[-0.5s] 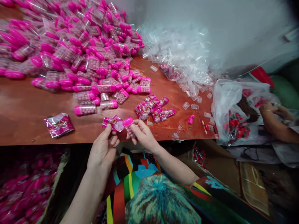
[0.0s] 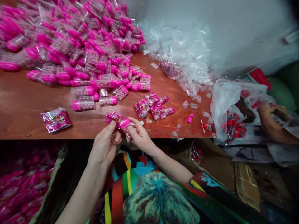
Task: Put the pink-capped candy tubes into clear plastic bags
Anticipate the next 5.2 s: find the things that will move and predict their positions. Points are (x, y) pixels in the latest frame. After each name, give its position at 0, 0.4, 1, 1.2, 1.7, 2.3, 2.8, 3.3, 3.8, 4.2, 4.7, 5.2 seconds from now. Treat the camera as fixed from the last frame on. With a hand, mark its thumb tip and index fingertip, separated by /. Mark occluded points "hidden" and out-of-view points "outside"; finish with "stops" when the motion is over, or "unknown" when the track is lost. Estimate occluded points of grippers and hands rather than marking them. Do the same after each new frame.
stack of pink printed plastic bags: (113, 119) (113, 120) (116, 119) (115, 118) (114, 117) (115, 118) (114, 120) (117, 117) (114, 117) (120, 109) (114, 110) (110, 117)
pink-capped candy tube: (126, 128) (129, 130) (129, 129) (127, 126) (125, 125) (145, 92) (145, 92) (145, 92) (145, 92) (145, 92) hidden hidden
pink printed plastic bag: (118, 121) (118, 122) (122, 123) (123, 124) (124, 124) (145, 92) (145, 92) (145, 92) (145, 92) (145, 92) hidden hidden
left hand: (119, 120)/(118, 127) (126, 124)/(125, 136) (128, 126)/(129, 136) (132, 128)/(130, 137) (131, 127)/(123, 117) (121, 124)/(116, 121) (122, 123)/(120, 127) (117, 126)/(114, 130) (121, 119)/(119, 122) (128, 112)/(123, 119) (120, 113)/(113, 118) (112, 115)/(109, 120)
right hand: (128, 128)/(126, 120) (129, 126)/(123, 120) (131, 125)/(126, 120) (132, 130)/(129, 123) (133, 130)/(131, 126) (122, 120)/(123, 119) (121, 123)/(124, 123) (127, 118)/(126, 108) (119, 119)/(119, 122) (124, 112)/(125, 116) (141, 84)/(140, 80) (137, 100)/(135, 95)

